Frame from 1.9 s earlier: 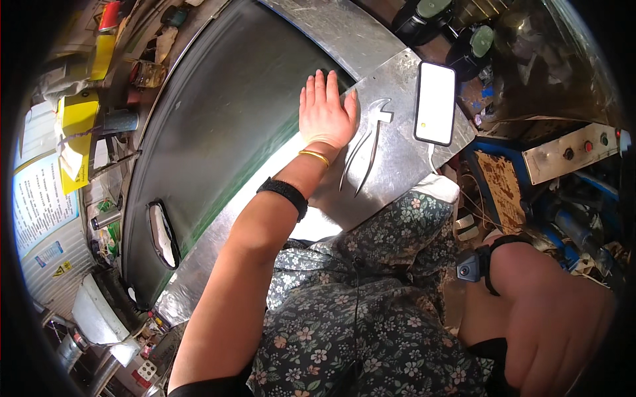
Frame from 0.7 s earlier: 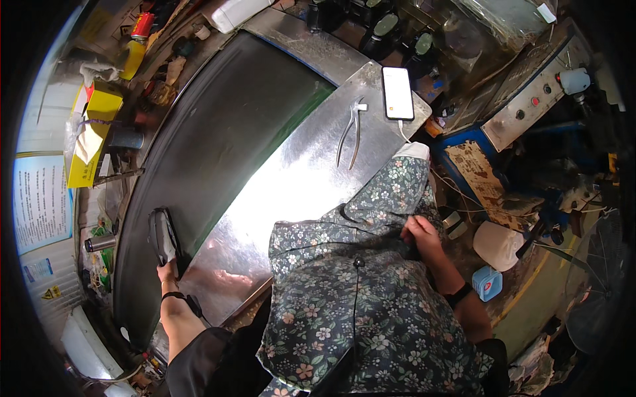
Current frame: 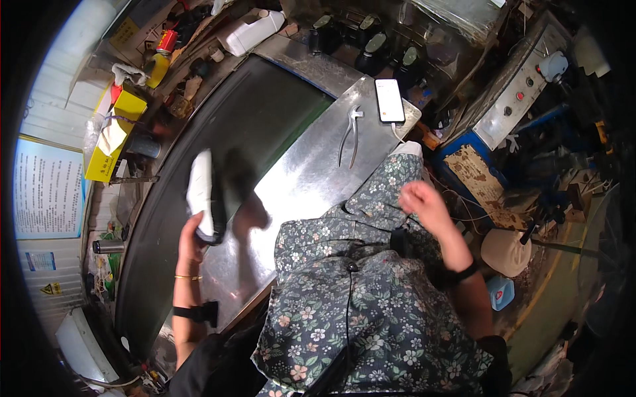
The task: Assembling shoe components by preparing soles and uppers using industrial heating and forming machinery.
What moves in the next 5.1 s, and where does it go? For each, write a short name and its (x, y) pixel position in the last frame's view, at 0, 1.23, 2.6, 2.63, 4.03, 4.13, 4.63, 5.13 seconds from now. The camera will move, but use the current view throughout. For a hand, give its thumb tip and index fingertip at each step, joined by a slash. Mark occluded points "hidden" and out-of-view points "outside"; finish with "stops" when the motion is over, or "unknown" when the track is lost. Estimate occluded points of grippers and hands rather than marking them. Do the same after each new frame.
black shoe upper on last with white insole: (205, 197) (392, 196) (403, 201) (403, 201) (385, 201) (388, 200) (357, 191) (295, 68)
left hand: (200, 215)/(210, 213) (404, 143)/(411, 154) (408, 161)/(409, 144) (406, 152)/(411, 141) (410, 154)/(418, 144) (410, 155)/(415, 144) (359, 123)/(373, 142) (284, 51)/(282, 43)
right hand: (404, 195)/(401, 191) (415, 162)/(417, 153) (407, 205)/(419, 182) (408, 204)/(418, 181) (419, 145)/(408, 140) (421, 144)/(407, 138) (362, 211)/(359, 166) (368, 173)/(372, 175)

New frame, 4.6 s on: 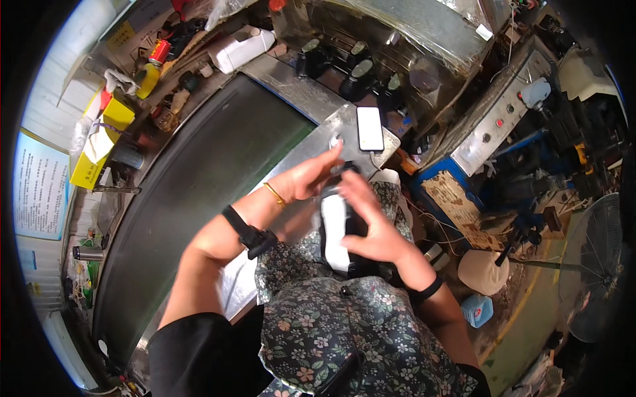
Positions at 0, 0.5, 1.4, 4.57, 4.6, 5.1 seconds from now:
black shoe upper on last with white insole: (341, 220) (286, 97) (332, 72) stops
left hand: (345, 154)/(356, 171) (276, 78)/(275, 69) (328, 198)/(334, 178) (326, 201)/(336, 185) (326, 201)/(336, 185) (321, 197)/(328, 177)
right hand: (345, 239)/(343, 197) (350, 200)/(354, 202) stops

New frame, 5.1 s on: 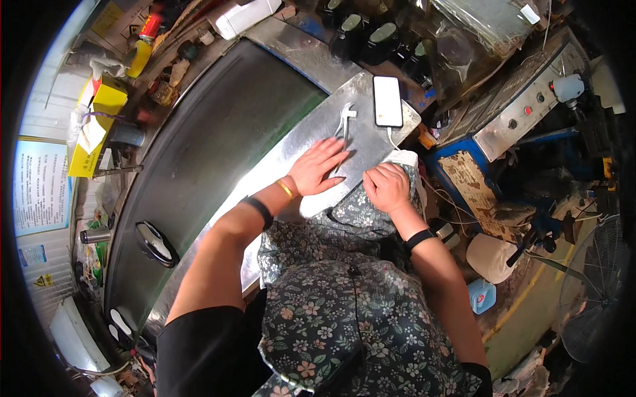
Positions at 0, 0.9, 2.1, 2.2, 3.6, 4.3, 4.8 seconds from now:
black shoe upper on last with white insole: (157, 244) (162, 232) (393, 246) (391, 247) (401, 223) (404, 239) (390, 223)
left hand: (332, 175)/(341, 153) (162, 230)/(165, 234) (395, 141)/(412, 149) (398, 145)/(412, 154) (410, 194)/(412, 164) (390, 166)/(372, 165) (358, 177)/(365, 167)
right hand: (367, 176)/(372, 180) (368, 165)/(372, 157) (411, 196)/(416, 174) (410, 201)/(415, 176) (414, 200)/(409, 198) (385, 204)/(412, 187) (382, 209)/(408, 187)

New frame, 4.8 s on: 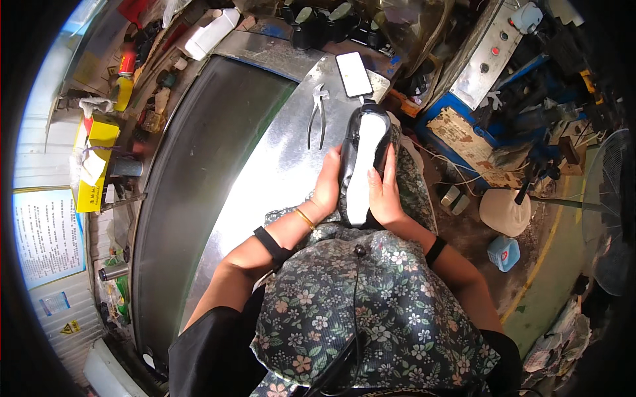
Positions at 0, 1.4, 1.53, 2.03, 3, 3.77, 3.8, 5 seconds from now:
black shoe upper on last with white insole: (364, 166) (370, 176) (372, 175) (373, 176) (371, 176) (371, 175) stops
left hand: (338, 146)/(345, 138) (392, 147)/(383, 111) (394, 145)/(382, 108) (394, 144)/(384, 109) (392, 142)/(382, 109) (391, 143)/(381, 110) (391, 143)/(381, 110) (385, 139)/(377, 110)
right hand: (369, 172)/(390, 146) (422, 335)/(368, 279) (443, 371)/(393, 334) unknown

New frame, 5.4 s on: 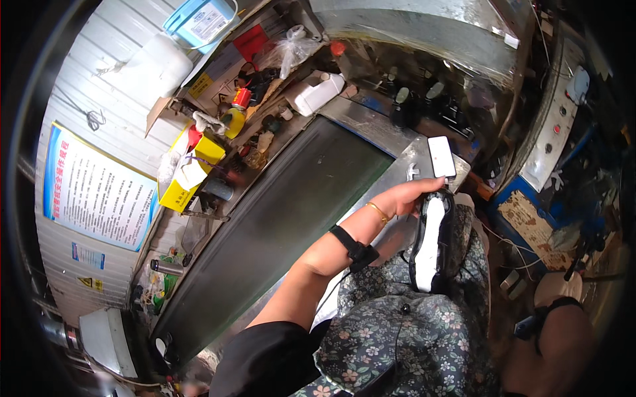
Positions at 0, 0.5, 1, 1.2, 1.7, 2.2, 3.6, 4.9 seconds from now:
black shoe upper on last with white insole: (432, 241) (401, 234) (356, 93) (378, 95) stops
black shoe upper on last with white insole: hidden hidden hidden hidden hidden (215, 301) (240, 247) (464, 243)
left hand: (446, 186)/(445, 188) (388, 200)/(389, 197) (352, 99)/(341, 93) (377, 110)/(371, 96) (353, 189)/(353, 185) (292, 268)/(283, 261) (260, 261)/(261, 269) (461, 209)/(456, 186)
right hand: (505, 366)/(500, 372) (453, 222)/(455, 219) (431, 226)/(436, 231) (431, 231)/(435, 232) (434, 229)/(437, 231) (436, 223)/(439, 223) (446, 231)/(442, 225) (471, 243)/(468, 242)

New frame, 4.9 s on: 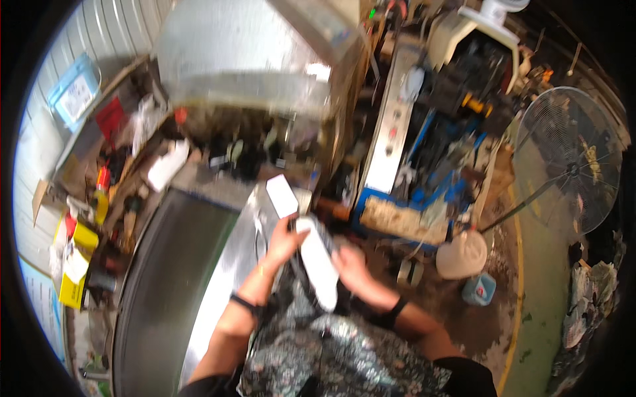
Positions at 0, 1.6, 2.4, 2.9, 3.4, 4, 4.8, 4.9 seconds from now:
black shoe upper on last with white insole: (317, 262) (298, 269) (295, 269) (292, 270) (302, 272) (316, 257) (243, 156) (243, 157)
left hand: (309, 235)/(299, 217) (291, 246)/(281, 256) (279, 214)/(302, 221) (300, 232)/(304, 222) (329, 262)/(310, 218) (237, 235)/(233, 224) (225, 169)/(224, 154) (227, 168)/(226, 154)
right hand: (332, 259)/(331, 259) (302, 269)/(320, 251) (320, 261)/(324, 246) (304, 221)/(296, 223) (329, 236)/(317, 219) (369, 239)/(351, 239) (243, 191)/(258, 168) (243, 192)/(258, 169)

